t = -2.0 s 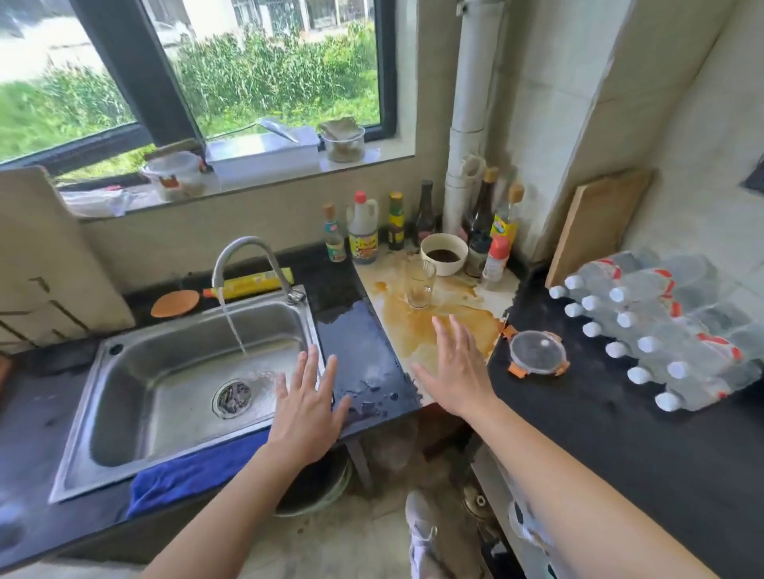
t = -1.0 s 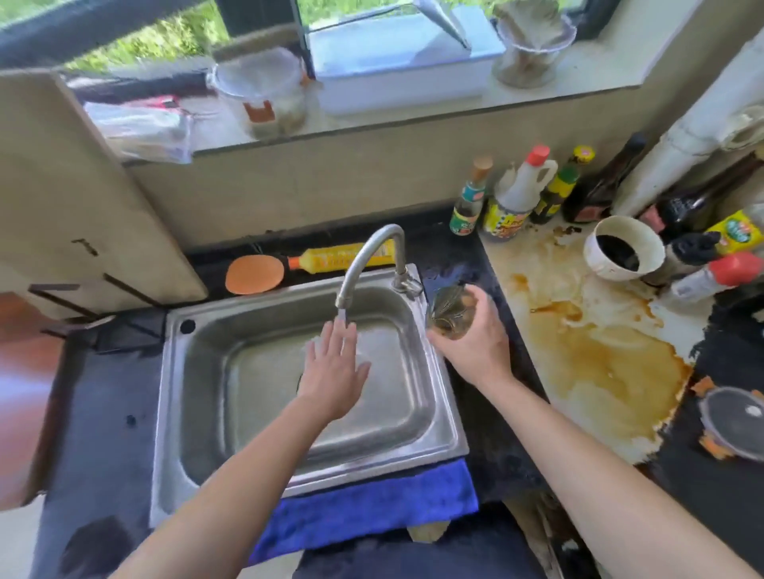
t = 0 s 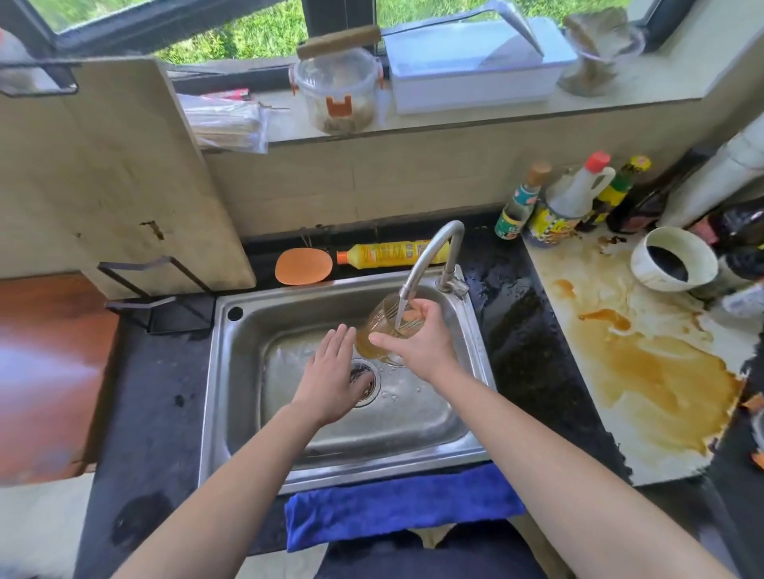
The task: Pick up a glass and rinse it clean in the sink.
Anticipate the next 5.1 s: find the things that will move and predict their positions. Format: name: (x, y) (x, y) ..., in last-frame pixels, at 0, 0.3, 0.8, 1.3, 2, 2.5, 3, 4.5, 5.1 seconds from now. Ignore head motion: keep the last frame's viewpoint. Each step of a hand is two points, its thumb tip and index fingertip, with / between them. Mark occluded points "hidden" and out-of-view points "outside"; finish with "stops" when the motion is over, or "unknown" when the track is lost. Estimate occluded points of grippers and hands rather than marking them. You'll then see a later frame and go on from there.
clear ribbed glass mug: (388, 326) (380, 330) (371, 329) (376, 330) (388, 329) (360, 324) (373, 315) (376, 317) (377, 320)
left hand: (371, 369)/(350, 324) (369, 364)/(351, 313) (363, 358)/(351, 316) (383, 357)/(366, 320) (400, 347)/(378, 312) (358, 316)/(351, 319) (358, 292)/(363, 309) (376, 311)/(364, 295) (382, 318)/(375, 299)
right hand: (373, 335)/(410, 302) (371, 335)/(401, 301) (369, 326)/(383, 308) (378, 332)/(383, 309) (391, 301)/(394, 295) (396, 320)/(380, 322) (391, 325)/(388, 315) (392, 326)/(391, 308) (394, 333)/(393, 316)

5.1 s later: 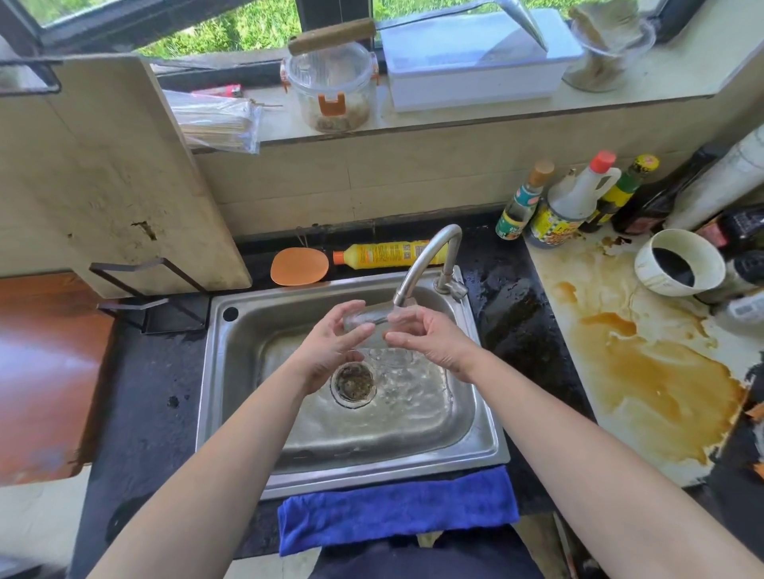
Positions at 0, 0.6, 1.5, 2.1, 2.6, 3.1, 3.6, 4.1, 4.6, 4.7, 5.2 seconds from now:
clear ribbed glass mug: (372, 325) (379, 327) (390, 329) (387, 324) (385, 325) (405, 341) (382, 334) (375, 340) (386, 334) stops
left hand: (376, 325)/(370, 304) (370, 317)/(369, 307) (376, 318)/(371, 312) (379, 320)/(373, 304) (383, 329)/(366, 298) (414, 345)/(401, 310) (383, 372)/(377, 319) (380, 379)/(375, 326) (393, 367)/(384, 316) (396, 366)/(387, 314) (397, 369)/(383, 326)
right hand: (388, 340)/(388, 322) (389, 321)/(392, 312) (388, 349)/(402, 296) (390, 338)/(401, 300) (404, 300)/(398, 308) (425, 321)/(401, 341) (384, 354)/(393, 309) (393, 360)/(385, 326) (412, 325)/(401, 319) (416, 324)/(406, 317) (417, 335)/(407, 323)

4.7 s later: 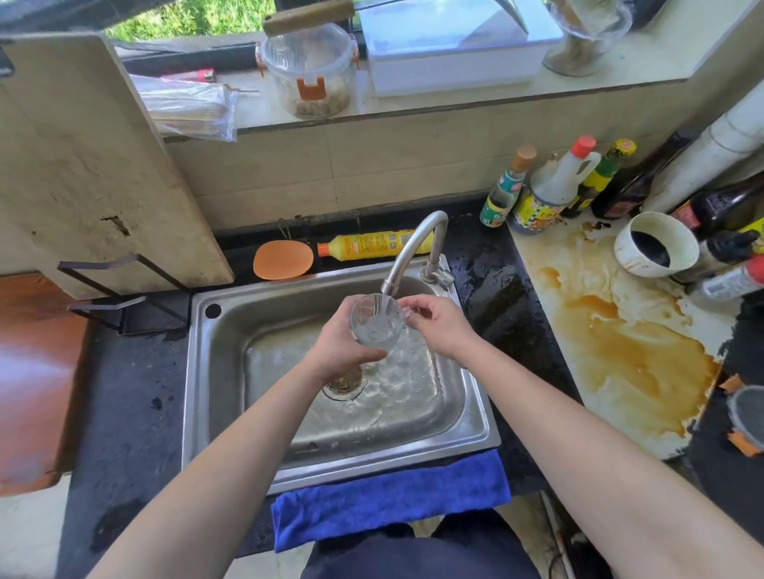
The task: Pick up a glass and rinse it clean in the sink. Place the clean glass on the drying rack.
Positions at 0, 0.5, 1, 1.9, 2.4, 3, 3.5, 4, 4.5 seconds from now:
clear ribbed glass mug: (377, 322) (376, 320) (364, 326) (368, 328) (360, 338) (297, 281) (301, 296) outside hidden
left hand: (386, 355)/(375, 304) (388, 358)/(371, 316) (377, 356)/(357, 321) (376, 345)/(346, 317) (374, 347)/(343, 321) (315, 297)/(279, 255) (318, 316)/(285, 271) outside unknown
right hand: (405, 313)/(394, 306) (406, 324)/(396, 313) (422, 299)/(439, 268) (439, 283)/(441, 273) (448, 269)/(453, 261) (445, 258)/(465, 224) (503, 329)/(542, 295) outside unknown

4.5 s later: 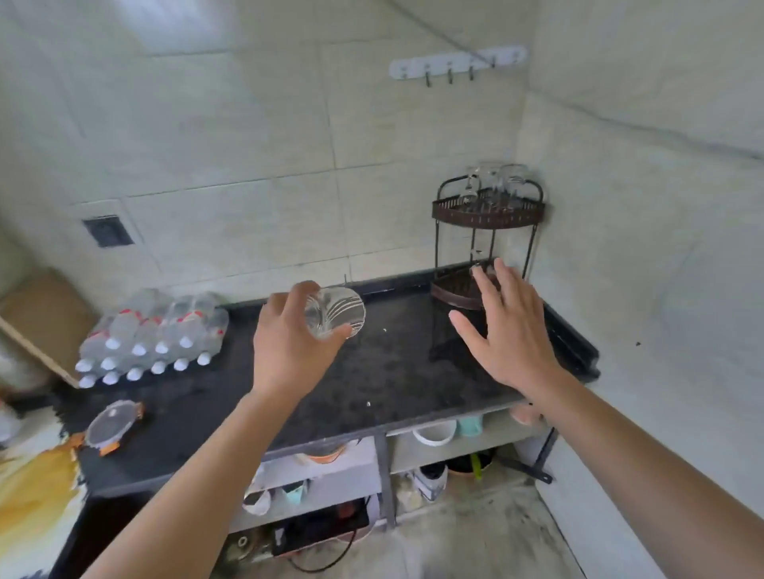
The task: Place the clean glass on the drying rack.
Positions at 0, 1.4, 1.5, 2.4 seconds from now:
clear ribbed glass mug: (333, 313) (455, 270) (457, 272) (466, 272)
left hand: (351, 328)/(320, 289) (462, 275)/(447, 263) (463, 276)/(449, 265) (469, 282)/(453, 258)
right hand: (458, 310)/(479, 272) (484, 293)/(491, 275) (479, 307)/(486, 291) (480, 319)/(487, 297)

